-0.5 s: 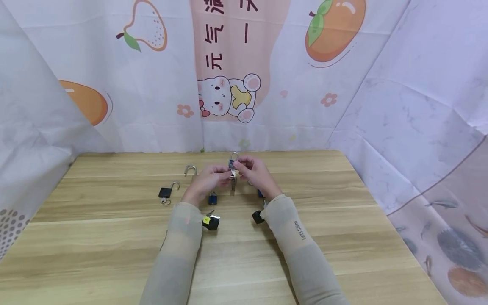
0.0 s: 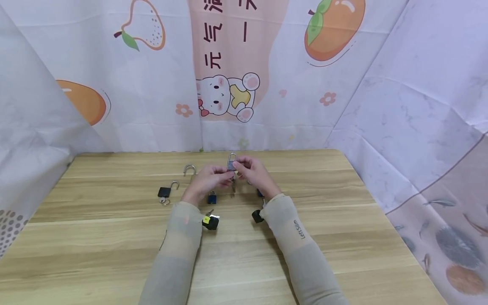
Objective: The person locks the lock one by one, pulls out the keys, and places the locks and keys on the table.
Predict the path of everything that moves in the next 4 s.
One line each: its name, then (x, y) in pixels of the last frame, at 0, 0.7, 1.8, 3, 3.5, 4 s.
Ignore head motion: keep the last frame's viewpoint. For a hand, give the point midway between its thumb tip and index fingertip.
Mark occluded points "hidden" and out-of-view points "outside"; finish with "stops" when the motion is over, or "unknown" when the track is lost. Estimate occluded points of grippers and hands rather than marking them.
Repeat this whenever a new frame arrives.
small silver padlock: (231, 164) (237, 161) (230, 167) (225, 177) stops
bunch of silver keys: (233, 181) (234, 201) (226, 205) stops
left hand: (238, 175) (241, 194) (231, 197) (225, 183) stops
right hand: (236, 164) (241, 160) (235, 168) (229, 178) stops

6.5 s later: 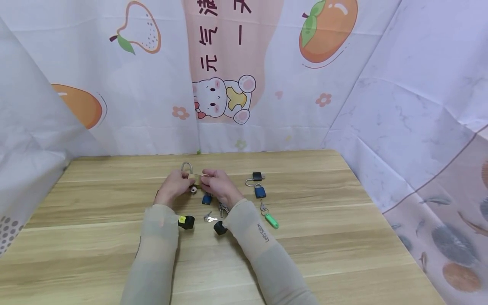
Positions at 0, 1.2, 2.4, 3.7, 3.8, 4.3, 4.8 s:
large brass padlock: (192, 176) (204, 178) (211, 175) (226, 167) stops
silver key with ring: (194, 189) (201, 193) (208, 189) (224, 182) stops
left hand: (196, 182) (211, 183) (217, 176) (232, 167) stops
right hand: (204, 175) (210, 163) (217, 156) (234, 153) (236, 153) (236, 156) (237, 158)

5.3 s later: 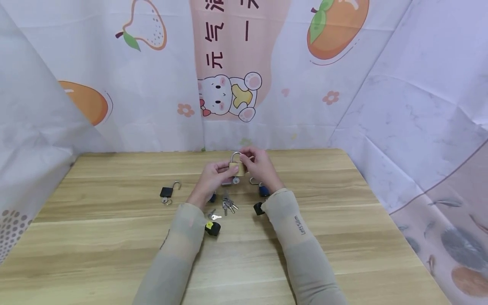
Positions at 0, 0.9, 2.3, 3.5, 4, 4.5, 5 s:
large brass padlock: (237, 166) (241, 166) (242, 160) (241, 160) (247, 154) (244, 160) (242, 168)
silver key with ring: (236, 180) (241, 180) (239, 174) (238, 174) (244, 182) (244, 194) (244, 196)
left hand: (242, 166) (244, 175) (245, 176) (245, 177) (249, 188) (244, 200) (244, 200)
right hand: (243, 155) (247, 154) (246, 161) (244, 160) (252, 154) (248, 161) (244, 168)

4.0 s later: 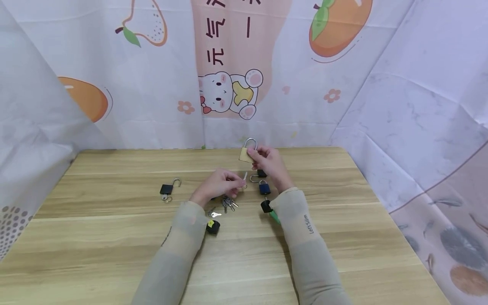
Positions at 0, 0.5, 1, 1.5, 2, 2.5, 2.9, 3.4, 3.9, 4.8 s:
large brass padlock: (248, 152) (245, 158) (243, 167) (242, 168) (243, 173) stops
silver key with ring: (244, 180) (244, 192) stops
left hand: (249, 186) (244, 198) (244, 198) (242, 192) (241, 179) (241, 181) (241, 180) (242, 177) (251, 177) (263, 173)
right hand: (252, 152) (248, 159) (245, 166) (244, 168) (245, 174) (248, 174) (250, 173) (271, 162) (272, 171) (270, 173)

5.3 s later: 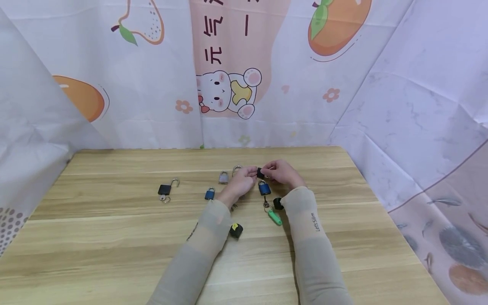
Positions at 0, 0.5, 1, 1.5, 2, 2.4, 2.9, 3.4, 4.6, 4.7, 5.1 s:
black padlock: (261, 173) (264, 163) (250, 156) (245, 158) (243, 159) (241, 160) (246, 168) (246, 167) (248, 164) stops
left hand: (261, 172) (259, 172) (250, 158) (245, 155) (244, 154) (245, 158) (251, 167) stops
right hand: (266, 171) (268, 163) (257, 156) (250, 159) (250, 157) (252, 154) (250, 152) (248, 153) (254, 150) stops

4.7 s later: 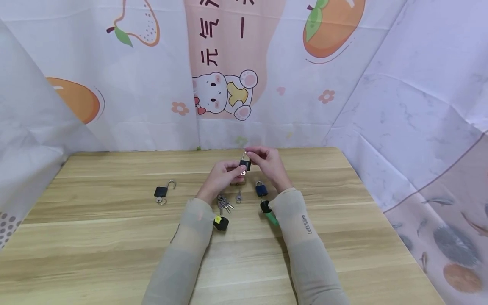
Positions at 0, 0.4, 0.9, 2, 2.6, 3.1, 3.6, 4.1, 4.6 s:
black padlock: (245, 165) (243, 165) (244, 165) (246, 165) (241, 157) (244, 158) (244, 157) (253, 148) (255, 151)
small silver key: (243, 173) (242, 172) (242, 172) (245, 173) (240, 165) (242, 166) (243, 166) (241, 163) (245, 163)
right hand: (250, 151) (250, 152) (248, 154) (250, 153) (248, 155) (248, 155) (249, 154) (258, 146) (261, 149)

